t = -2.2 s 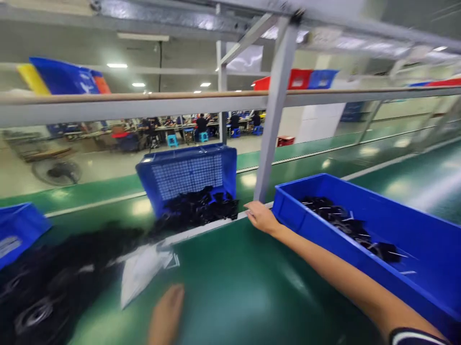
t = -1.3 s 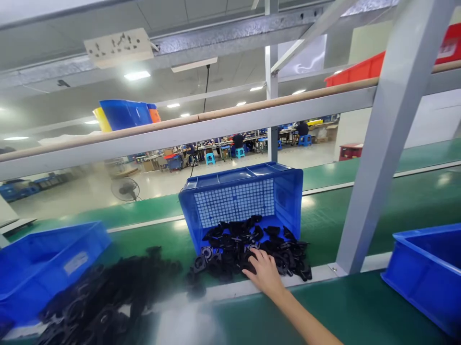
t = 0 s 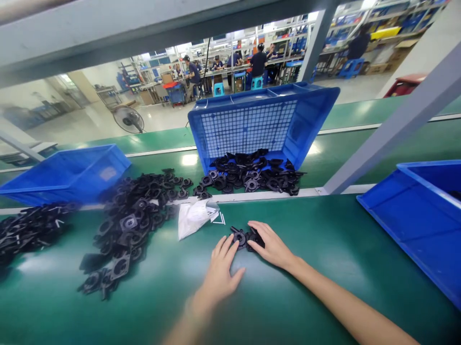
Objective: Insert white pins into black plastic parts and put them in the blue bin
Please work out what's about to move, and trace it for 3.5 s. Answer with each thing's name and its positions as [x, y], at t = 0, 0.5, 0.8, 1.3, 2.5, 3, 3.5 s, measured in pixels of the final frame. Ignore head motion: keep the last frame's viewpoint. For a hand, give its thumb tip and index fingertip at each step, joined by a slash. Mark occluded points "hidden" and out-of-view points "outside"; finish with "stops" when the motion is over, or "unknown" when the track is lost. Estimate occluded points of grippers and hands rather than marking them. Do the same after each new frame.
black plastic housing: [239, 237] [240, 244] [241, 245] [241, 246] [239, 250] stops
black plastic housing: [254, 240] [261, 255] stops
black plastic housing: hidden hidden [251, 185] [244, 221] [242, 225] stops
black plastic housing: hidden hidden hidden hidden [265, 207] [266, 216] [266, 226]
left hand: [242, 269]/[240, 242] [243, 270]/[245, 255] [242, 266]/[243, 251] [237, 261]/[238, 250] [231, 253]/[232, 244] [222, 244]/[224, 243] [225, 265]/[228, 264]
right hand: [250, 241]/[247, 226] [257, 209]/[257, 201] [249, 188]/[252, 178] [242, 220]/[241, 215] [265, 203]/[264, 199] [263, 219]/[261, 209] [278, 232]/[273, 224]

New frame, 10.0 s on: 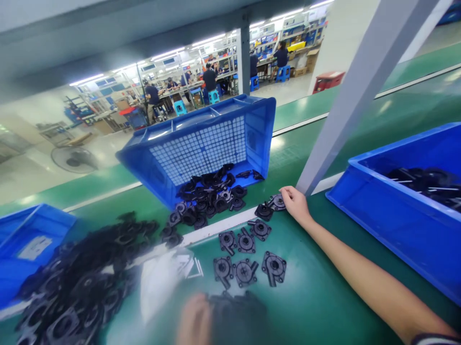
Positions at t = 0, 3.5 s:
black plastic housing: [278, 201] [290, 219]
right hand: [284, 190]/[280, 192] [276, 318]/[266, 319]

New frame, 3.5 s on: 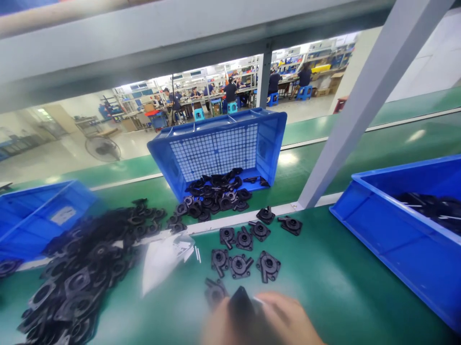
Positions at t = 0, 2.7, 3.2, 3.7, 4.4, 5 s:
black plastic housing: hidden hidden [248, 311] [233, 313] [246, 324] [246, 326]
small white pin: [259, 301] hidden hidden [252, 301] [259, 321] [261, 325]

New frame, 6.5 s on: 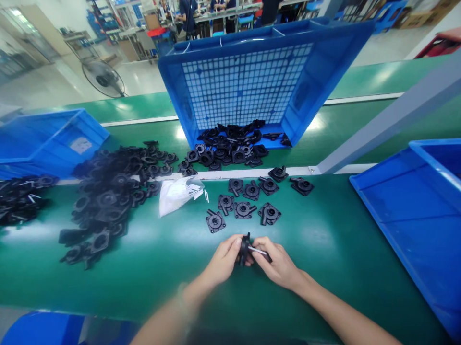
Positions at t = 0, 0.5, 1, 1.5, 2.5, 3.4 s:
left hand: [240, 239]/[251, 243] [234, 230]/[246, 241] [237, 234]/[250, 245] [238, 237]/[251, 247] [235, 233]/[250, 248] [239, 237]/[249, 245]

